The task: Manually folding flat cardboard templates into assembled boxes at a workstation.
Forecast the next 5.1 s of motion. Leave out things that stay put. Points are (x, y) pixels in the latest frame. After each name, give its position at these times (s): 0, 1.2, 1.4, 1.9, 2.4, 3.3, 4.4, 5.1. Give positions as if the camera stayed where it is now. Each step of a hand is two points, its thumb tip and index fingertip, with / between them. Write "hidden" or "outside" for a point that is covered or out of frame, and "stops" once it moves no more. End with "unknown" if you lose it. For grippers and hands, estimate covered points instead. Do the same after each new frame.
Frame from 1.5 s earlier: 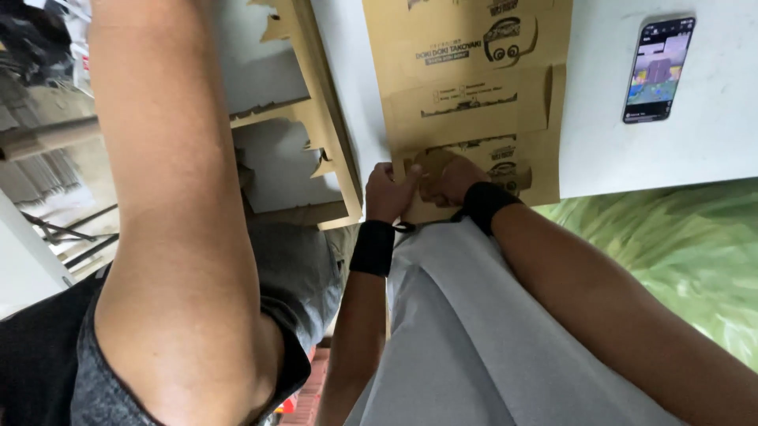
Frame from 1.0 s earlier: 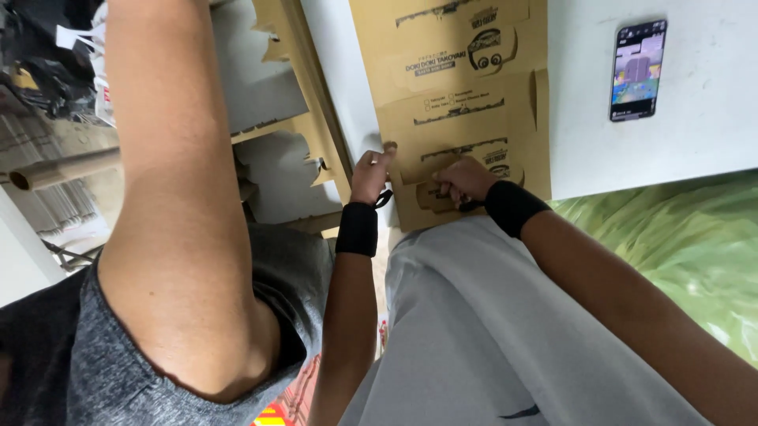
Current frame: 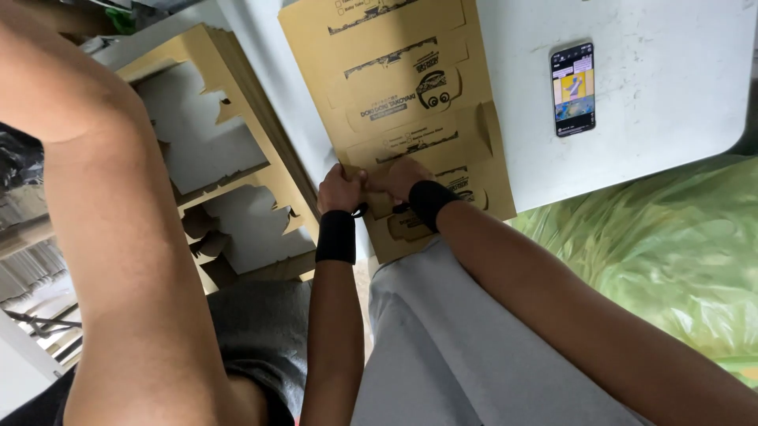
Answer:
stack of printed die-cut cardboard sheets: (400, 109) (409, 117) stops
left hand: (365, 173)/(351, 179) (367, 191)/(356, 193) (372, 199)/(357, 197) (371, 200)/(358, 200) (370, 202)/(358, 202) (373, 204)/(367, 207) (396, 227)/(368, 219) (401, 233)/(374, 213)
right hand: (364, 192)/(391, 201) (371, 184)/(390, 195) (377, 183)/(390, 197) (376, 214)/(402, 217) (378, 205)/(399, 213) (405, 209)/(416, 211) (385, 208)/(397, 215) (506, 173)/(515, 173)

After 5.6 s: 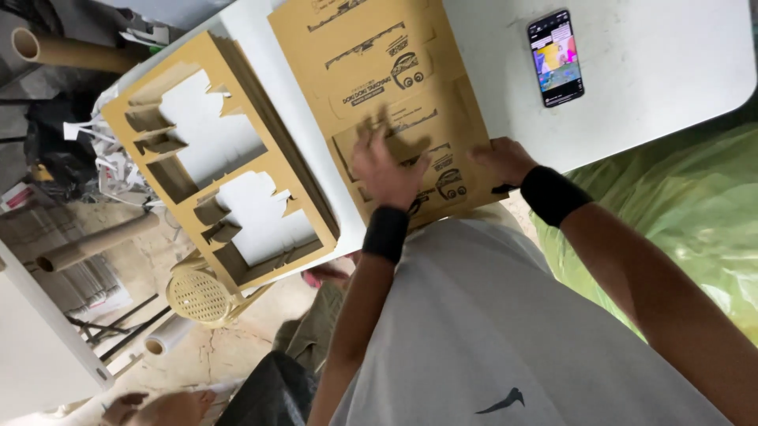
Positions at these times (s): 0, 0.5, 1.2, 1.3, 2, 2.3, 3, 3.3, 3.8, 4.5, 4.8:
stack of printed die-cut cardboard sheets: (385, 95) (391, 87) (388, 85) (386, 85) (381, 91) (391, 85) (397, 111) (397, 110) (394, 101) (396, 109) (395, 98)
left hand: (425, 153)/(381, 119) (460, 121)/(405, 86) (477, 145)/(424, 101) (477, 146)/(425, 102) (466, 180)/(434, 118) (468, 180)/(435, 117) (465, 192)/(437, 133) (470, 179)/(437, 121) (464, 157)/(427, 118) (465, 164)/(430, 123) (462, 158)/(427, 120)
right hand: (461, 156)/(479, 164) (464, 157)/(474, 164) (485, 149)/(490, 145) (483, 148)/(489, 145) (479, 202)/(477, 180) (466, 168)/(466, 166) (471, 174)/(470, 187) (476, 167)/(481, 182) (456, 164)/(471, 174) (475, 169)/(474, 185) (474, 153)/(490, 162)

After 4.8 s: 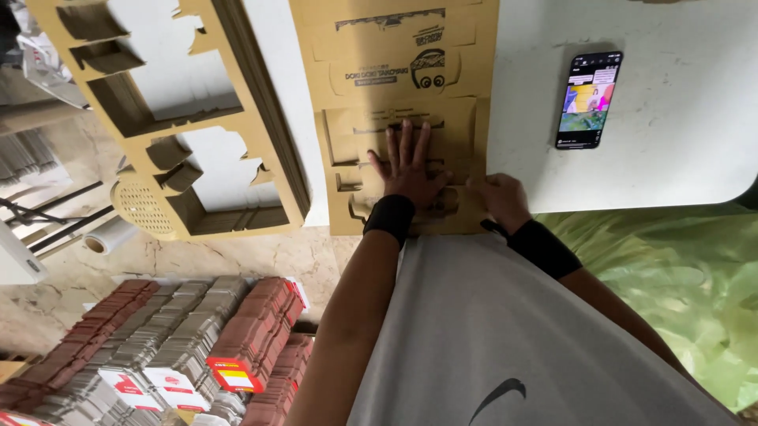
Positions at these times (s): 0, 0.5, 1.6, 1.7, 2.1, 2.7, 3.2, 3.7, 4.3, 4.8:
left hand: (451, 175)/(428, 124) (471, 184)/(435, 104) (461, 172)/(435, 104) (460, 172)/(435, 105) (449, 166)/(437, 105) (461, 173)/(436, 103) (459, 172)/(437, 104) (455, 172)/(436, 103) (455, 129)/(402, 77) (471, 116)/(403, 56)
right hand: (464, 176)/(477, 183) (464, 162)/(473, 173) (461, 161)/(472, 178) (462, 162)/(472, 177) (453, 163)/(466, 182) (476, 146)/(463, 174) (492, 140)/(485, 169) (492, 123)/(498, 132) (481, 86)/(494, 93) (456, 78)/(485, 109)

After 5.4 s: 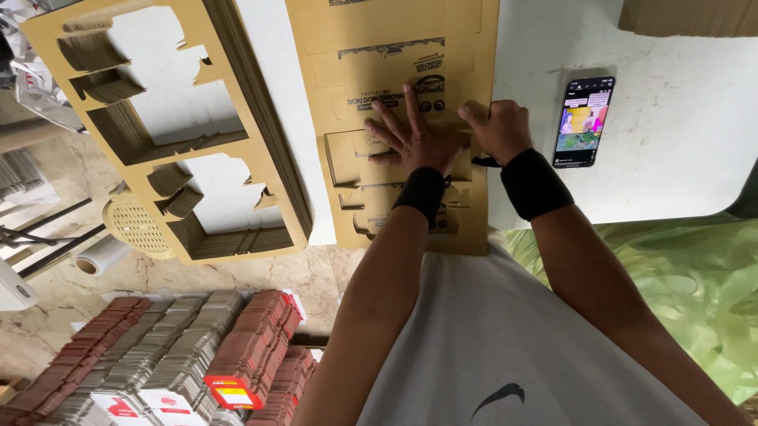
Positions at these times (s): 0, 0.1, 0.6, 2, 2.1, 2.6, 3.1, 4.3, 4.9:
stack of printed die-cut cardboard sheets: (400, 106) (399, 105) (397, 104) (393, 105) (385, 98) (408, 98) (405, 93) (385, 128) (365, 151)
left hand: (459, 138)/(403, 86) (453, 139)/(403, 88) (446, 139)/(400, 86) (409, 138)/(347, 118) (412, 136)/(348, 122) (430, 148)/(346, 124) (355, 208)/(324, 192) (327, 206)/(334, 204) (358, 205)/(341, 197)
right hand: (468, 99)/(492, 124) (459, 103)/(483, 129) (457, 117)/(486, 148) (422, 161)/(427, 135) (435, 147)/(443, 127) (477, 103)/(486, 109) (478, 98)/(480, 99) (397, 241)/(412, 247) (389, 189)/(405, 200)

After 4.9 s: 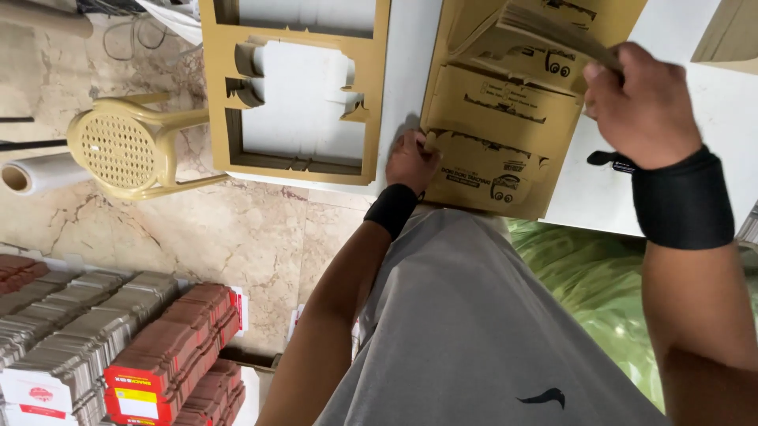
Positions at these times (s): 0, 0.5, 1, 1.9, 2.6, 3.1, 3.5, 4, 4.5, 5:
stack of printed die-cut cardboard sheets: (521, 65) (526, 52) (525, 53) (527, 56) (526, 63) (543, 51) stops
bundle of flat printed takoyaki box blanks: (491, 142) (491, 142) (490, 143) (486, 152) (442, 291) (546, 196) (573, 118) (550, 107) (550, 94) (533, 107)
left hand: (438, 154)/(422, 143) (462, 97)/(469, 66) (455, 107)/(448, 77) (442, 134)/(430, 118) (395, 336)/(415, 343) (489, 230)/(516, 237) (524, 104)/(506, 110) (487, 95)/(496, 55) (520, 117)/(564, 63) (517, 126)/(517, 120)
right hand: (593, 69)/(595, 90) (613, 44)/(628, 69) (613, 46)/(619, 73) (596, 60)/(604, 82) (475, 200)/(479, 183) (587, 208)/(622, 155) (630, 128)/(637, 127) (608, 130)/(680, 114) (622, 120)/(626, 94) (603, 130)/(617, 106)

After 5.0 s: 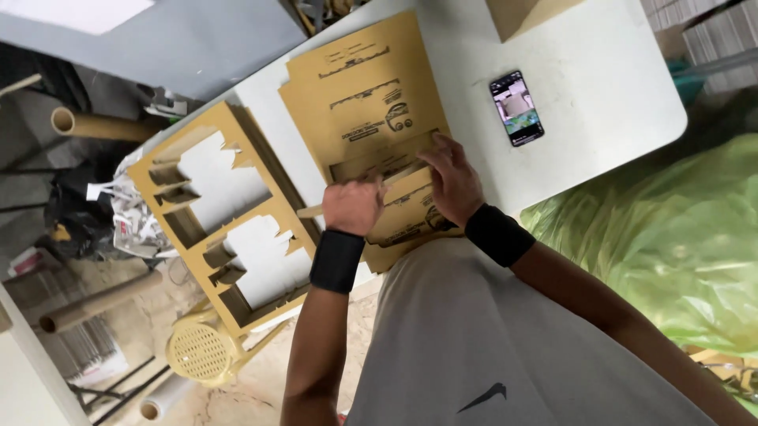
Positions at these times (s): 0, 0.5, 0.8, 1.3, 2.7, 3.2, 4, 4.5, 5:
bundle of flat printed takoyaki box blanks: (373, 187) (337, 172) (374, 138) (459, 169) outside outside outside stops
left hand: (380, 200)/(376, 196) (322, 217)/(314, 200) (343, 210)/(348, 182) (333, 215)/(375, 192) outside outside outside outside/(499, 0) (445, 238)/(442, 228)
right hand: (433, 166)/(421, 151) (470, 212)/(466, 168) (435, 260)/(430, 221) (517, 222)/(510, 200) outside outside outside outside (585, 117)/(592, 97)

